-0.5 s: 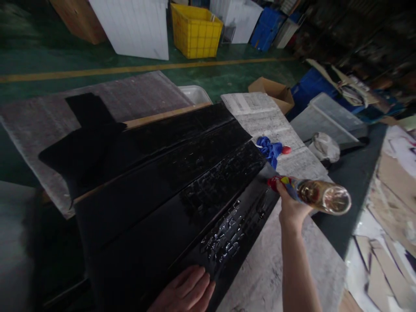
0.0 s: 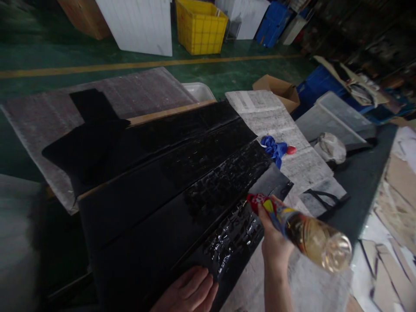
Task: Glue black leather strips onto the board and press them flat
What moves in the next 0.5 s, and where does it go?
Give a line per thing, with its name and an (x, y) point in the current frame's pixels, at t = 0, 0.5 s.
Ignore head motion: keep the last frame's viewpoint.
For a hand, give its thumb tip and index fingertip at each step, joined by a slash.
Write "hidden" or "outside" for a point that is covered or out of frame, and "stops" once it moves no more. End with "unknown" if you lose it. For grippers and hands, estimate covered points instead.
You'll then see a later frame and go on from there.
plastic glue bottle with red cap: (299, 231) (290, 242)
right hand: (263, 198)/(275, 192) (253, 213)/(268, 202)

